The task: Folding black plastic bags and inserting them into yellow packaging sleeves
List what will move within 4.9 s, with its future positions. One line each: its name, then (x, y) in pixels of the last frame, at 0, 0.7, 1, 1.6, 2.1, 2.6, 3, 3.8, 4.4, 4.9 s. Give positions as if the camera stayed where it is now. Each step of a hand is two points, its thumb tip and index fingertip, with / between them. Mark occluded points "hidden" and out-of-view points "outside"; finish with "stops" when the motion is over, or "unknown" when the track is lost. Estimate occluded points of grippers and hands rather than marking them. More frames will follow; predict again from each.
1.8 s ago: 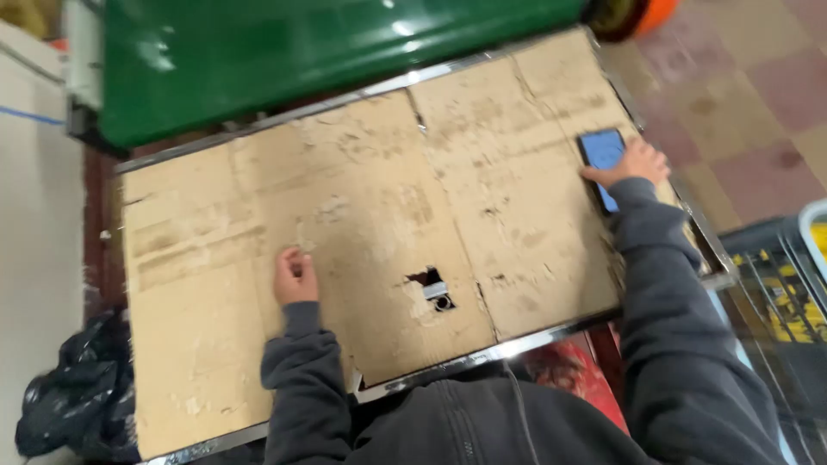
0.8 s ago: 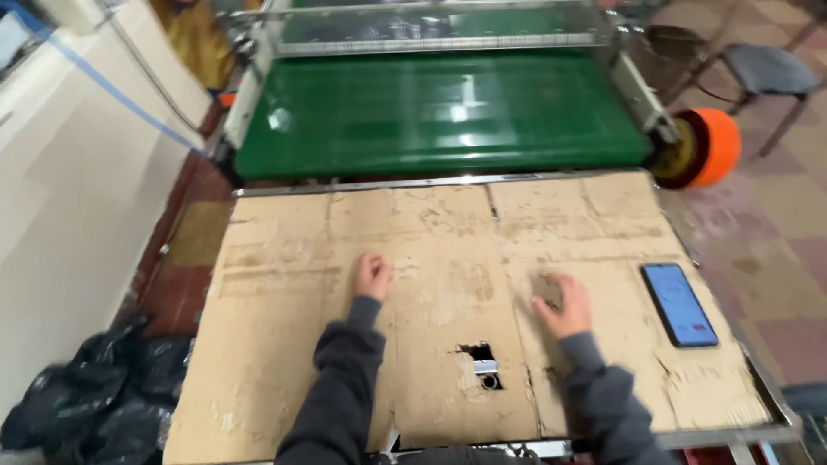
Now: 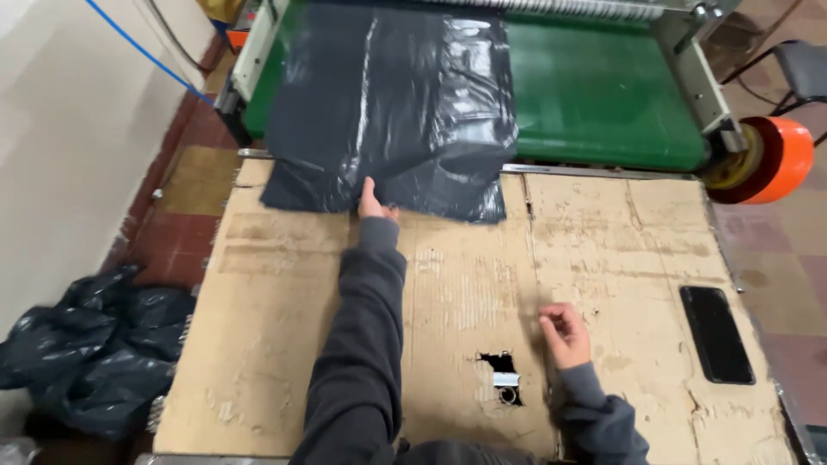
black plastic bags: (390, 114) (377, 430) (426, 320) (418, 298) (421, 305) (428, 299) (432, 314) (418, 333) (442, 328) (446, 366)
left hand: (370, 177)/(378, 192) outside (345, 227)/(327, 190) (263, 403)/(246, 416) (431, 318)/(416, 284) (449, 256)/(436, 237) (235, 205)/(279, 213) (303, 232)/(300, 222) (272, 327)/(280, 318) (425, 341)/(421, 317)
right hand: (539, 316)/(540, 308) outside/(559, 462) (598, 350)/(609, 331) (582, 400)/(590, 398) (551, 270)/(563, 254) (508, 199)/(527, 186) (547, 235)/(547, 236) (518, 239)/(522, 222) (591, 340)/(600, 335) (446, 339)/(452, 304)

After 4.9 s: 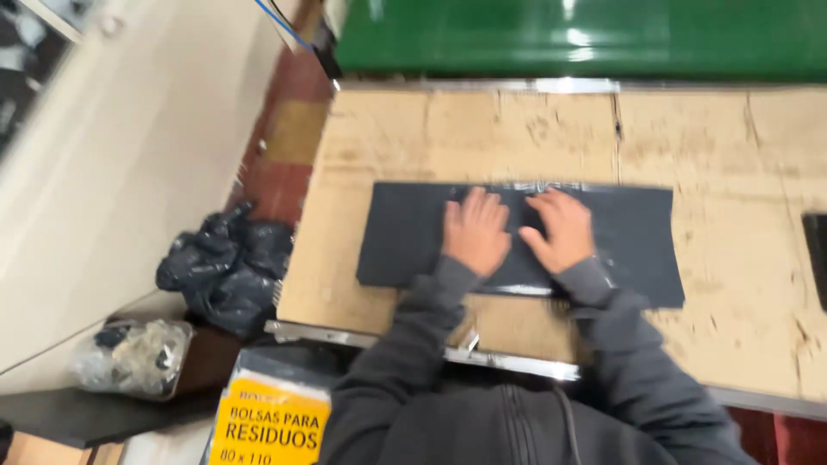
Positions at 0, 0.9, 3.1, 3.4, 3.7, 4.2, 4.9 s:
black plastic bags: (519, 242) (512, 230) hidden (573, 250) (577, 268) (624, 327) (574, 313)
yellow printed packaging sleeve: (274, 429) hidden (269, 453) (231, 436) (259, 266) (434, 162) (434, 173)
left hand: (499, 238)/(496, 216) (438, 294)/(431, 289) (327, 429)/(327, 428) (229, 431)/(228, 437) (347, 249)/(348, 240) (496, 213)/(480, 200) (482, 237)/(473, 228)
right hand: (520, 229)/(528, 201) (480, 302)/(482, 263) unknown

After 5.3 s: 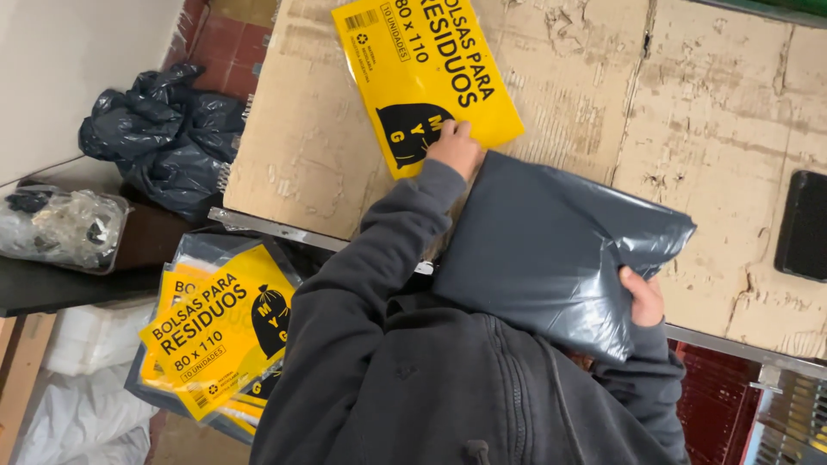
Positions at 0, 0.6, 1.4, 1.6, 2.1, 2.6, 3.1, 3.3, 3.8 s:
black plastic bags: (556, 252) (566, 247) (524, 205) (523, 202) (468, 203) (481, 277) hidden hidden hidden
yellow printed packaging sleeve: (426, 80) (427, 78) (410, 59) (408, 69) (421, 55) (477, 169) (561, 131) (526, 159) outside
left hand: (483, 150)/(466, 154) (469, 154)/(462, 154) (403, 164)/(399, 152) (400, 181)/(397, 165) (388, 171)/(384, 142) (411, 261)/(424, 240) (476, 211)/(498, 204) (509, 263)/(529, 268) (490, 264)/(498, 250)
right hand: (623, 260)/(625, 240) (630, 249)/(631, 239) (576, 223)/(581, 217) (583, 229)/(588, 222) (542, 137)/(537, 136) (549, 243)/(550, 243) (577, 232)/(563, 233) (526, 224)/(490, 231) outside

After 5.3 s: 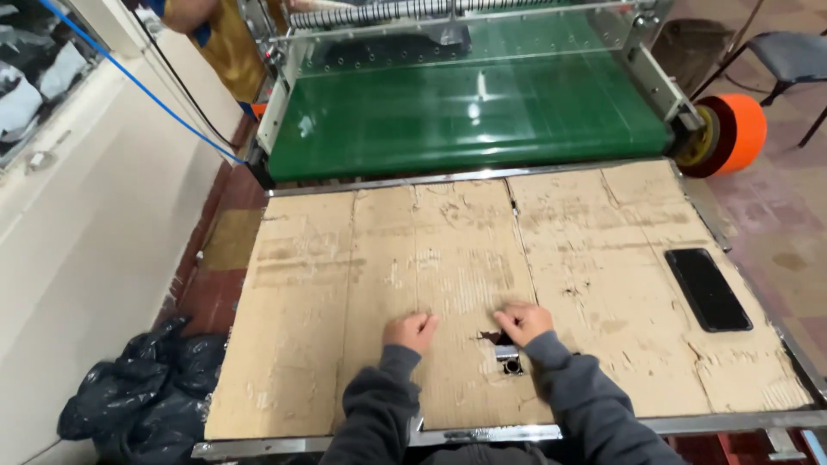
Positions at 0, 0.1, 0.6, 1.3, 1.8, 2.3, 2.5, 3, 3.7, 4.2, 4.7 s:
black plastic bags: (385, 46) (385, 46) (385, 46) (385, 46) (385, 46) (379, 96) (372, 124) (373, 306) (400, 252) (402, 268) (410, 291)
left hand: (436, 316)/(422, 332) (437, 317)/(422, 332) (441, 321)/(424, 333) (437, 287)/(431, 294) (394, 180)/(401, 191) (371, 172)/(385, 173) (369, 188)/(378, 209) (333, 388)/(301, 372) (323, 304)/(295, 296) (290, 384)/(283, 394) (290, 364)/(289, 362)
right hand: (493, 314)/(514, 326) (495, 313)/(514, 326) (488, 312)/(509, 325) (493, 312)/(515, 325) (500, 307)/(520, 324) (504, 302)/(522, 321) (517, 291)/(522, 301) (506, 326)/(507, 320) (545, 282)/(551, 278) (568, 351)/(574, 347) (563, 302)/(568, 293)

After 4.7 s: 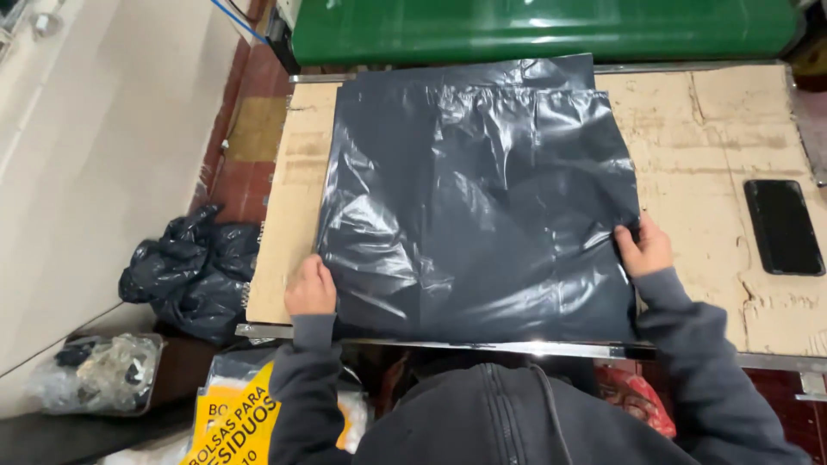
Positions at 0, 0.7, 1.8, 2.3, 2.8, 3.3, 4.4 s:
black plastic bags: (476, 207) (478, 165) (477, 111) (476, 156) (487, 130) (486, 190) (511, 236)
left hand: (321, 262)/(320, 260) (401, 242)/(382, 217) (322, 121)/(369, 128) (336, 158)/(324, 145) (355, 122)/(356, 117) (356, 284)/(361, 274) (384, 294)/(380, 267)
right hand: (612, 226)/(619, 216) (618, 227)/(642, 205) (595, 118)/(619, 99) (599, 150)/(590, 149) (600, 107)/(598, 102) (600, 281)/(601, 275) (489, 277)/(493, 236)

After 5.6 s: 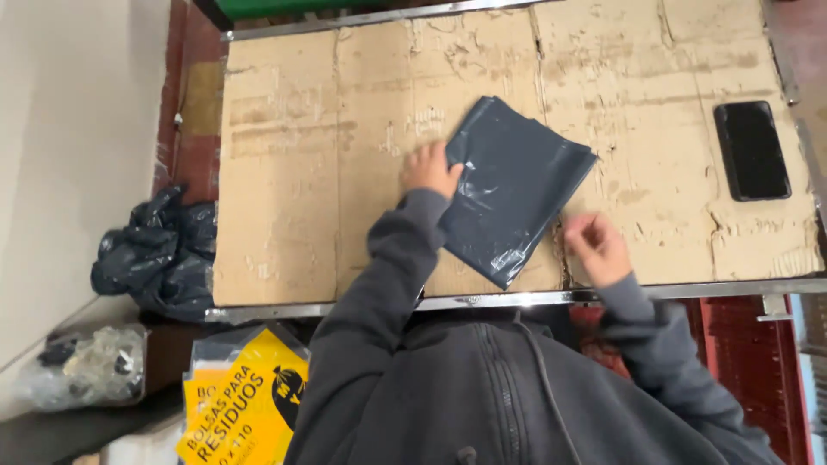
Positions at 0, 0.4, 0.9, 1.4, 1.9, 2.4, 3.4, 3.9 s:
black plastic bags: (514, 187) (507, 209) (474, 190) (473, 191) (513, 223) (556, 246) (532, 237) (497, 194)
yellow printed packaging sleeve: (248, 403) (248, 403) (254, 420) (256, 432) (275, 162) (376, 136) (352, 146) (345, 139)
left hand: (458, 164)/(442, 147) (411, 260)/(408, 247) (312, 376)/(294, 384) (266, 367)/(276, 364) (381, 167)/(378, 174) (436, 184)/(424, 171) (425, 194)/(406, 183) (379, 235)/(372, 222)
right hand: (564, 226)/(570, 217) (540, 151)/(555, 112) (515, 176)/(518, 165) (517, 182)/(518, 173) (569, 229)/(564, 216) (611, 262)/(614, 249) (588, 231)/(580, 223) (537, 203)/(546, 198)

